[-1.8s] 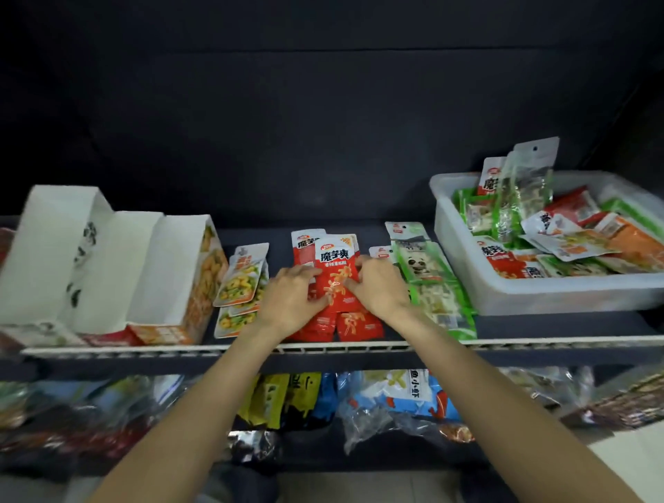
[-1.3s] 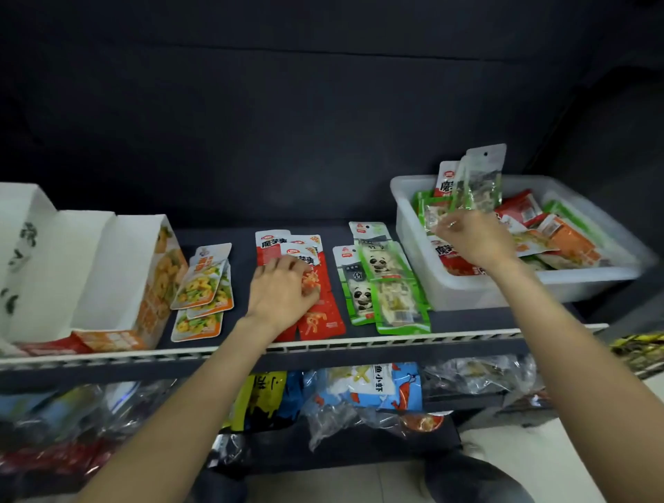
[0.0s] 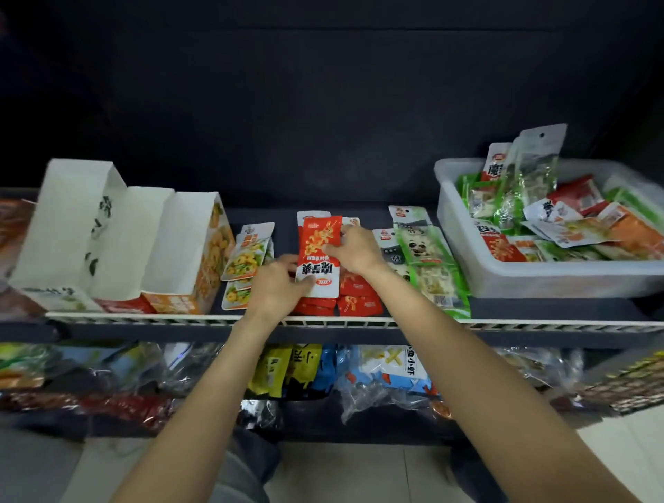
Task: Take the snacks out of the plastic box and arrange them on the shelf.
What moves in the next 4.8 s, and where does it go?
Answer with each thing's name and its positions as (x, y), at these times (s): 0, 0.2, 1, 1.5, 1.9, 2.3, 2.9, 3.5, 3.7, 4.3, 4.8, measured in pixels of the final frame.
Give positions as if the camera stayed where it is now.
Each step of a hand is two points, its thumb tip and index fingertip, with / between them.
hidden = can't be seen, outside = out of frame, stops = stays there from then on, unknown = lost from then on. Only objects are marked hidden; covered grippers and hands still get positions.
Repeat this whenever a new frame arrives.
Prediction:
red konjac snack packet: (319, 256) (318, 268) (318, 284) stops
red konjac snack packet: (497, 244) (497, 244) (489, 247) (502, 168) (317, 249) stops
red konjac snack packet: hidden hidden hidden hidden (493, 247) (493, 247) (482, 256) (525, 185) (484, 174) (337, 231) (344, 221)
left hand: (314, 274)/(300, 257) (318, 279)/(297, 260) (483, 221)/(455, 209) (452, 190)/(450, 188) (313, 257)/(302, 238) (329, 233)/(326, 211) (490, 267)/(493, 234) (527, 162)/(536, 122) (468, 179)/(451, 155) (319, 250)/(307, 236) (331, 255)/(324, 237)
right hand: (320, 245)/(330, 245) (334, 250)/(348, 249) (478, 250)/(497, 242) (508, 181)/(503, 174) (315, 256)/(333, 238) (363, 228)/(361, 213) (508, 259)/(504, 238) (528, 191)/(530, 184) (497, 175)/(496, 160) (339, 221)/(351, 215) (347, 221)/(341, 213)

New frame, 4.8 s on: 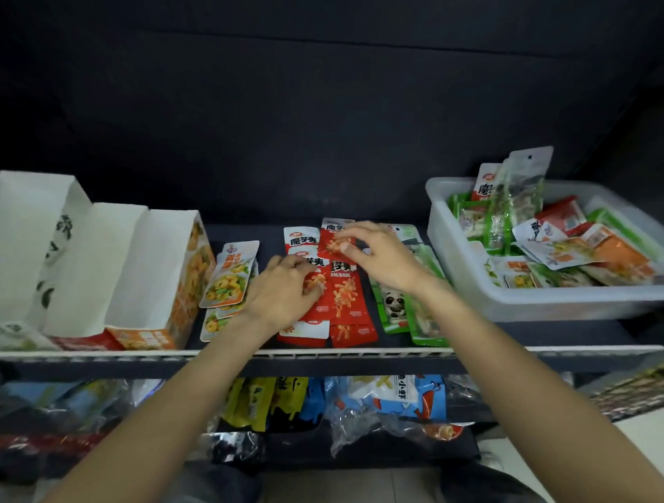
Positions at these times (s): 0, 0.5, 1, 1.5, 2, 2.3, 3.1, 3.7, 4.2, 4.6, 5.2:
green clear-window snack packet: (526, 188) (526, 188) (526, 186) (526, 160) (391, 264) (416, 268) (417, 278) (417, 278) (417, 278) hidden hidden
green clear-window snack packet: (500, 207) (500, 207) (500, 207) (500, 207) (500, 207) (500, 207) (516, 204) (526, 181) (430, 200) (413, 262) (422, 289)
left hand: (323, 278)/(314, 258) (500, 205)/(495, 177) (517, 203)/(502, 197) (512, 164)/(513, 161) (399, 304)/(381, 259) (404, 277)/(405, 257) (497, 206)/(498, 190) (510, 174)/(505, 168) (430, 207)/(416, 195) (402, 290)/(402, 287) (472, 240)/(452, 209)
right hand: (340, 243)/(334, 233) (536, 217)/(527, 205) (535, 204)/(542, 202) (551, 150)/(562, 139) (407, 270)/(405, 249) (410, 282)/(409, 273) (526, 209)/(523, 200) (543, 174)/(539, 177) (451, 217)/(464, 179) (423, 279)/(418, 275) (488, 240)/(489, 237)

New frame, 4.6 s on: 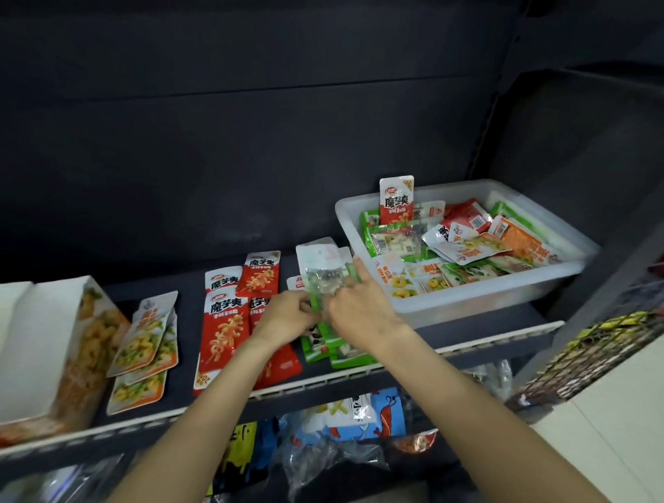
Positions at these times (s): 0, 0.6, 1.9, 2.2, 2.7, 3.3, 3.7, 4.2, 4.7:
green clear-window snack packet: (327, 285) (337, 309) stops
white and orange vegetable snack packet: (394, 276) (394, 276) (141, 345) (133, 357) (132, 367) (132, 367) (132, 367) (132, 367) hidden
white and orange vegetable snack packet: (470, 248) (470, 248) (470, 248) (470, 248) (460, 248) (450, 248) (451, 243) (351, 234) (146, 343)
left hand: (321, 315)/(321, 312) (369, 256)/(352, 229) (124, 373)/(126, 341) (131, 377)/(132, 369) (361, 261)/(374, 258) (448, 259)/(435, 231) (441, 253)/(442, 222) (350, 253)/(343, 225) (144, 363)/(142, 332)
right hand: (334, 302)/(333, 297) (395, 251)/(397, 247) (141, 374)/(166, 345) (154, 353)/(147, 333) (406, 258)/(392, 247) (455, 263)/(448, 265) (460, 252)/(454, 230) (352, 233)/(365, 212) (151, 355)/(175, 315)

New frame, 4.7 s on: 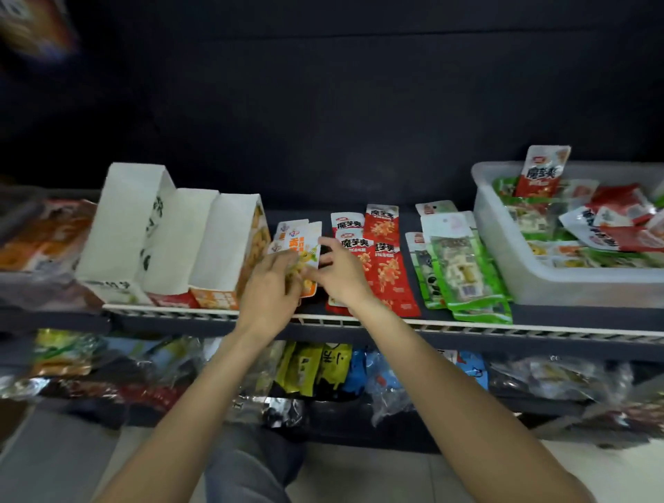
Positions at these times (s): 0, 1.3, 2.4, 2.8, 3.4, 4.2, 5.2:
white and orange vegetable snack packet: (299, 257) (282, 274) stops
red konjac snack packet: (542, 172) (539, 173) (371, 258) (376, 277) (382, 267) stops
green panda snack packet: (565, 191) (565, 191) (565, 191) (565, 191) (565, 191) (568, 168) (448, 247)
left hand: (297, 272)/(295, 248) (509, 201)/(498, 184) (366, 274)/(349, 239) (367, 283)/(359, 251) (534, 204)/(536, 181) (561, 158)/(540, 166) (458, 278)/(449, 242)
right hand: (300, 268)/(317, 241) (536, 182)/(554, 178) (369, 259)/(388, 227) (378, 291)/(378, 271) (596, 199)/(580, 189) (594, 154)/(602, 146) (470, 277)/(455, 251)

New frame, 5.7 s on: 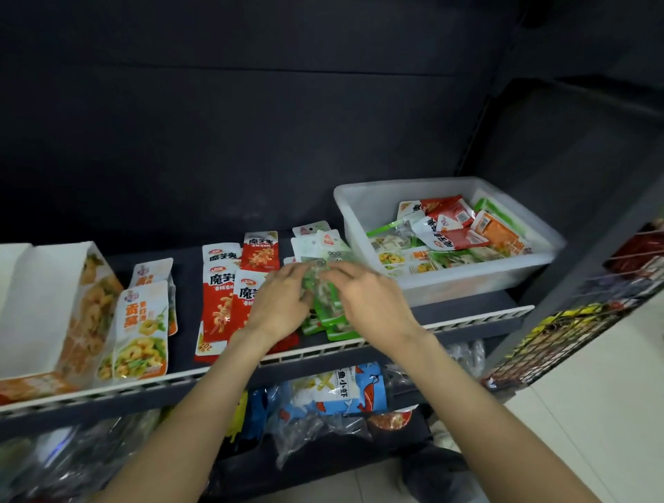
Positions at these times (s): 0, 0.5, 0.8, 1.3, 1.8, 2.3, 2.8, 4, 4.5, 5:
green panda snack packet: (330, 282) (349, 288) (349, 288) (349, 288) (349, 288) (349, 288) (349, 288) (349, 288) (349, 288) hidden
red konjac snack packet: (449, 236) (433, 228) (441, 239) (426, 211) (344, 199) (234, 257) (245, 254) (226, 255) stops
green panda snack packet: (456, 258) (456, 258) (456, 258) (456, 258) (456, 258) (456, 258) (456, 258) (454, 256) (406, 181) (318, 267)
left hand: (312, 288)/(314, 257) (416, 209)/(421, 195) (446, 253)/(432, 227) (424, 197)/(427, 188) (336, 206)/(326, 176) (220, 280)/(215, 263) (242, 244)/(251, 226) (451, 268)/(442, 243) (394, 196)/(396, 191) (316, 293)/(314, 268)
right hand: (349, 290)/(322, 265) (434, 241)/(437, 228) (456, 240)/(432, 233) (433, 233)/(426, 193) (345, 186)/(351, 177) (236, 253)/(232, 251) (266, 238)/(257, 239) (460, 264)/(443, 245) (414, 200)/(420, 184) (337, 304)/(323, 275)

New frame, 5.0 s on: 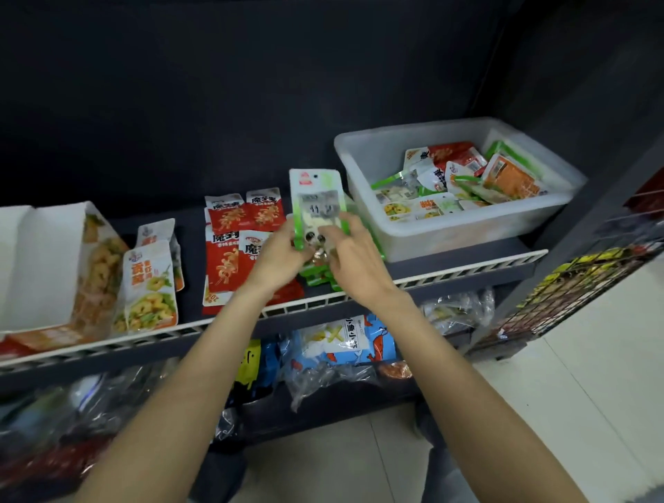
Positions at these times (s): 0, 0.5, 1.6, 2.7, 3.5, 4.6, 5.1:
green panda snack packet: (319, 220) (337, 247) (338, 252) stops
white and orange vegetable snack packet: (410, 208) (410, 208) (422, 154) (158, 279) (138, 289) stops
white and orange vegetable snack packet: (432, 218) (432, 218) (432, 218) (432, 218) (432, 218) (429, 194) (392, 150)
left hand: (317, 246)/(314, 221) (319, 248)/(310, 237) (407, 149)/(408, 144) (148, 304)/(151, 288) (415, 187)/(421, 171) (411, 190)/(414, 184) (370, 142)/(376, 139)
right hand: (339, 257)/(324, 228) (346, 253)/(337, 242) (452, 139)/(449, 118) (163, 290)/(154, 272) (446, 208)/(436, 193) (437, 193)/(433, 174) (396, 162)/(410, 130)

